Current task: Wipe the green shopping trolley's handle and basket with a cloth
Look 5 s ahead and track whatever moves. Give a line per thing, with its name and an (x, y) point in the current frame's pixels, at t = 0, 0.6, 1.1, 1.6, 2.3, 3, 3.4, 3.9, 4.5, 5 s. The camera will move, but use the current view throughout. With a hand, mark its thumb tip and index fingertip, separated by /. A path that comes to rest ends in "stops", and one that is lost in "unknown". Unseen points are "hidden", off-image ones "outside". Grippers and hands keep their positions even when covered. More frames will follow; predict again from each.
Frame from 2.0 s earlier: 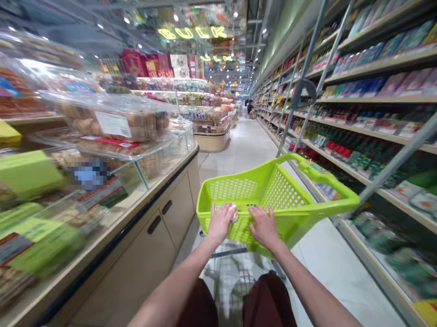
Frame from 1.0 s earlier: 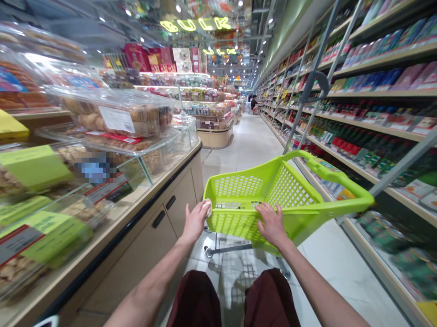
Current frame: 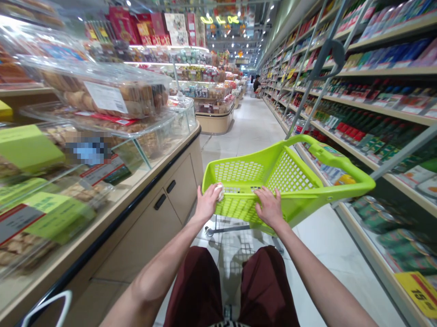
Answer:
green shopping trolley: (276, 182) (274, 182) (272, 179) (269, 172) (264, 170) (264, 169) (264, 172) (257, 174) (251, 172) (252, 173)
small white patterned cloth: (220, 193) (222, 193) (223, 194) (218, 198) (228, 200) (231, 201) (243, 208) (223, 197) stops
left hand: (215, 198)/(223, 189) (219, 197)/(226, 189) (219, 198)/(226, 190) (215, 204)/(223, 195) (228, 206)/(234, 199) (233, 207)/(235, 200) (242, 213)/(246, 207) (221, 203)/(229, 195) (216, 203)/(224, 195) (217, 204)/(226, 196)
right hand: (258, 203)/(254, 192) (257, 204)/(253, 193) (258, 202)/(254, 192) (259, 192)/(257, 186) (253, 199)/(253, 199) (255, 198)/(255, 190) (267, 200)/(261, 192) (266, 199)/(265, 188) (262, 202)/(260, 191) (264, 202)/(262, 191)

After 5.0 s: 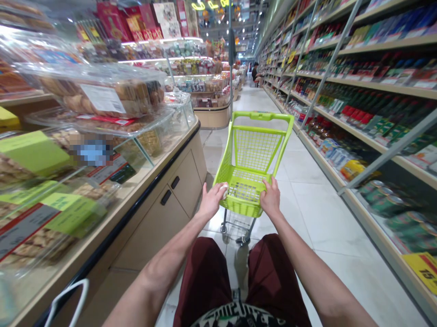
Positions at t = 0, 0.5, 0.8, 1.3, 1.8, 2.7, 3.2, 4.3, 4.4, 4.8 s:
small white patterned cloth: (225, 190) (224, 190) (241, 195) (246, 196) (241, 195) (258, 198) (231, 192) (243, 190) (242, 192) (230, 194)
left hand: (219, 195)/(228, 188) (219, 195)/(228, 188) (235, 203)/(245, 196) (241, 204)/(249, 196) (242, 203)/(246, 194) (258, 206)/(262, 200) (228, 197)/(235, 190) (242, 199)/(240, 188) (240, 197)/(240, 190) (229, 199)/(229, 190)
right hand: (265, 192)/(263, 181) (267, 192)/(265, 181) (268, 191)/(266, 181) (266, 190)/(267, 181) (269, 189)/(269, 181) (268, 191)/(268, 182) (266, 192)/(268, 184) (248, 194)/(250, 185) (245, 197)/(247, 186) (230, 205)/(234, 188)

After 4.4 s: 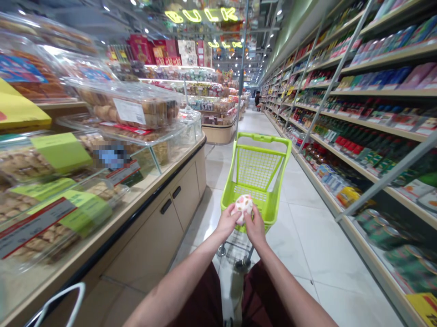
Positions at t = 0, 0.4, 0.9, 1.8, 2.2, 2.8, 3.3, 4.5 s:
small white patterned cloth: (244, 207) (233, 207) (226, 222) (226, 243) (223, 251) (229, 229) (238, 232) (248, 218)
left hand: (242, 211)/(242, 205) (231, 212)/(232, 204) (225, 230)/(225, 223) (227, 248)/(227, 245) (225, 253)/(225, 249) (219, 254)/(222, 236) (224, 255)/(228, 236) (236, 255)/(237, 237)
right hand: (247, 212)/(249, 202) (233, 218)/(237, 202) (226, 228)/(227, 212) (230, 252)/(226, 233) (223, 252)/(219, 236) (229, 237)/(223, 232) (237, 242)/(230, 235) (248, 233)/(240, 223)

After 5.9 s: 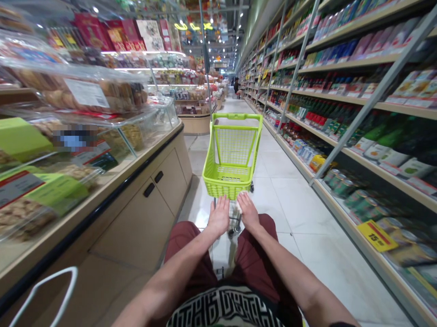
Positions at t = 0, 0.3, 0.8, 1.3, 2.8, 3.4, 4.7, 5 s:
green shopping trolley: (232, 156) (232, 157) (232, 155) (230, 155) (229, 152) (230, 152) (219, 147) (213, 147)
small white patterned cloth: (240, 200) (238, 196) (237, 187) (229, 182) (212, 185) (246, 179) (233, 175) (237, 171)
left hand: (226, 216)/(228, 200) (226, 215)/(228, 199) (224, 213)/(227, 196) (219, 211)/(222, 196) (205, 194)/(208, 180) (206, 185)/(212, 175) (214, 189)/(220, 176) (208, 191)/(212, 176)
right hand: (242, 205)/(237, 196) (241, 203)/(236, 195) (236, 198)/(231, 190) (229, 196)/(225, 187) (214, 190)/(209, 182) (247, 186)/(241, 177) (236, 178)/(231, 171) (241, 173)/(236, 169)

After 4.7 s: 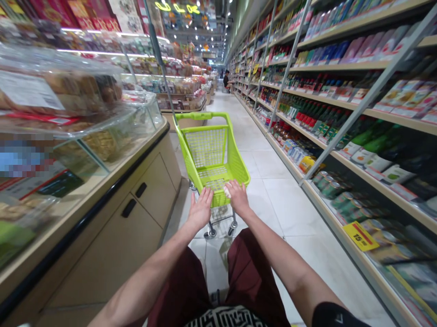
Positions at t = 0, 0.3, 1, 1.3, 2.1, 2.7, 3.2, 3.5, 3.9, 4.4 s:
green shopping trolley: (212, 158) (204, 158) (202, 154) (202, 156) (200, 159) (200, 159) (201, 160) stops
small white patterned cloth: (227, 190) (232, 185) (205, 189) (232, 181) (222, 187) (225, 187) (229, 184) (210, 192) (219, 189) (219, 189)
left hand: (207, 209)/(213, 192) (200, 210)/(205, 191) (197, 207)/(197, 190) (195, 208)/(197, 189) (192, 211)/(197, 191) (188, 208)/(193, 191) (189, 214)/(194, 193) (195, 208)/(199, 193) stops
right hand: (231, 194)/(226, 185) (236, 187)/(231, 182) (211, 191)/(204, 184) (235, 187)/(228, 179) (227, 191)/(220, 182) (229, 191)/(223, 181) (231, 190)/(226, 181) (215, 198)/(208, 189) (223, 193)/(217, 183) (223, 196)/(216, 185)

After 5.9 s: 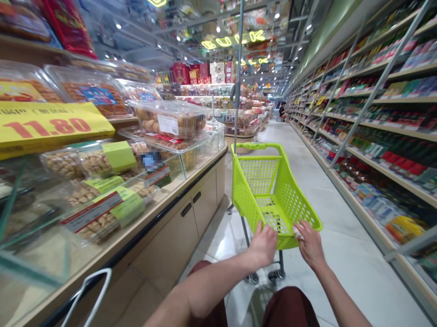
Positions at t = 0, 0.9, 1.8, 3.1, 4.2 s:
green shopping trolley: (269, 194) (273, 199) (261, 199) (261, 203) (275, 207)
small white patterned cloth: (298, 233) (308, 238) (324, 242) (314, 237) (281, 228)
left hand: (273, 248)/(275, 236) (285, 229)/(281, 220) (260, 213)/(263, 201) (259, 222)/(262, 205) (291, 232)/(286, 215)
right hand: (302, 238)/(294, 225) (312, 244)/(305, 232) (326, 252)/(322, 234) (316, 246)/(315, 230) (275, 237)/(282, 218)

